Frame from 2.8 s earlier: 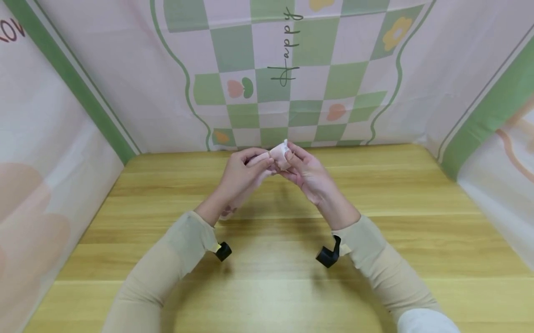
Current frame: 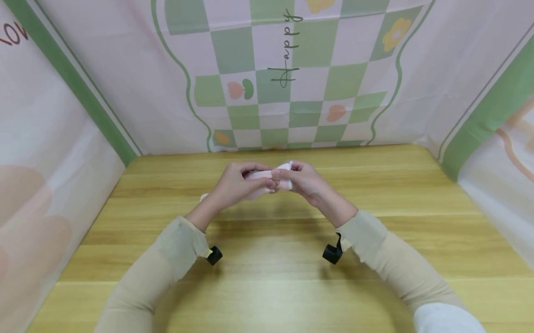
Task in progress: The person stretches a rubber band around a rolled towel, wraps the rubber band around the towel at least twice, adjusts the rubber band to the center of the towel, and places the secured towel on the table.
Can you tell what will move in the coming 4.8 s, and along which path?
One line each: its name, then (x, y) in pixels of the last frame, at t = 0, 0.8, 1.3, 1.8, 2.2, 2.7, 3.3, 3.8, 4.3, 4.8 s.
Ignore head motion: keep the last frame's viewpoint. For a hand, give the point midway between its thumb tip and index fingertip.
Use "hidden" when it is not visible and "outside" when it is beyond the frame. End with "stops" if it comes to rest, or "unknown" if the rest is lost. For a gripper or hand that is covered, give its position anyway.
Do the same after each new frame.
rolled pink towel: (257, 180) (256, 182) (256, 190) (259, 189) (260, 198) (260, 199) (260, 201) (257, 201) (254, 206) (253, 204)
left hand: (283, 176) (282, 178) (284, 185) (286, 184) (286, 185) (288, 187) (289, 189) (291, 190) (285, 189) (280, 188)
right hand: (286, 172) (288, 177) (292, 181) (293, 181) (293, 179) stops

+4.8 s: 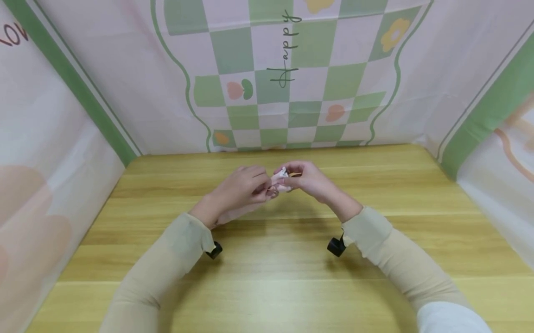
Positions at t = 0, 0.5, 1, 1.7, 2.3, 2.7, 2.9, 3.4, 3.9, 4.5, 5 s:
rolled pink towel: (253, 204) (257, 202) (261, 200) (264, 198) (266, 197) (264, 196) (260, 195) (261, 194) (261, 193) stops
left hand: (279, 188) (279, 189) (276, 190) (270, 193) (276, 192) (279, 195) (279, 195) (279, 191) (277, 191) stops
right hand: (289, 177) (294, 174) (297, 174) (301, 174) (298, 175) (300, 175) (299, 175) (300, 173) (298, 182) (296, 179) (295, 175)

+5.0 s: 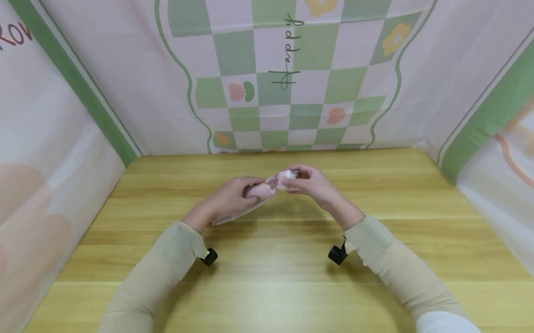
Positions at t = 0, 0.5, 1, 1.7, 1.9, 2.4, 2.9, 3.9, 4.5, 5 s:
rolled pink towel: (259, 192) (261, 196) (263, 197) (265, 202) (265, 202) (265, 201) (266, 199) (267, 198) stops
left hand: (275, 191) (279, 184) (283, 184) (286, 190) (286, 193) (282, 191) (280, 193) (276, 196) (275, 197) (281, 196)
right hand: (295, 177) (297, 177) (297, 175) (297, 175) (296, 176) (297, 174) (300, 174) (303, 173) (305, 172) (308, 171)

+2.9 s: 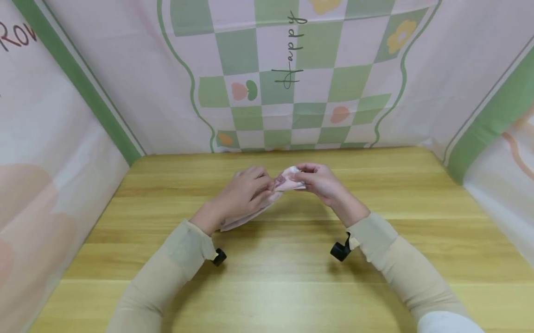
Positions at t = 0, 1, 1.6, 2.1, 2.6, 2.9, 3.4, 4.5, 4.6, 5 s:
rolled pink towel: (269, 199) (269, 198) (270, 197) (273, 197) (269, 194) (270, 192) (267, 189) (265, 186) (265, 186) (269, 189)
thin brown rubber band: (276, 191) (275, 193) (276, 193) (280, 190) (277, 189) (277, 189) (273, 186) (275, 179) stops
left hand: (283, 193) (279, 196) (278, 197) (284, 195) (286, 196) (281, 194) (277, 190) (281, 185) (282, 183) (284, 177)

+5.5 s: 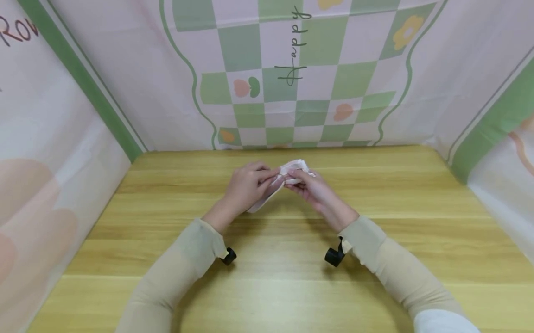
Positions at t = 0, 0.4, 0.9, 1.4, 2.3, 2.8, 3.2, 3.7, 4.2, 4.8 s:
rolled pink towel: (272, 188) (272, 189) (273, 191) (271, 194) (269, 198) stops
thin brown rubber band: (280, 176) (281, 177) (280, 181) (278, 183) (277, 187) (275, 188) stops
left hand: (289, 175) (289, 177) (286, 181) (284, 184) (281, 188) (279, 190) stops

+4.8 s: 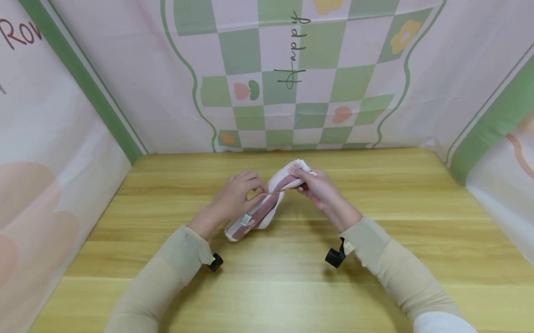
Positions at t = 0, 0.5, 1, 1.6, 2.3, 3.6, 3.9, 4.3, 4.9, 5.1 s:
rolled pink towel: (268, 201) (267, 196) (267, 192) (264, 186) (266, 191) (269, 193) (270, 193) (270, 194) (269, 198) (269, 199)
thin brown rubber band: (273, 192) (272, 189) (274, 187) (273, 180) (277, 184) (278, 186) (279, 187) (278, 188) (277, 190) (275, 191)
left hand: (278, 194) (284, 197) (279, 195) (274, 187) (275, 190) (287, 183) (287, 182) (286, 184) (285, 190) (282, 191)

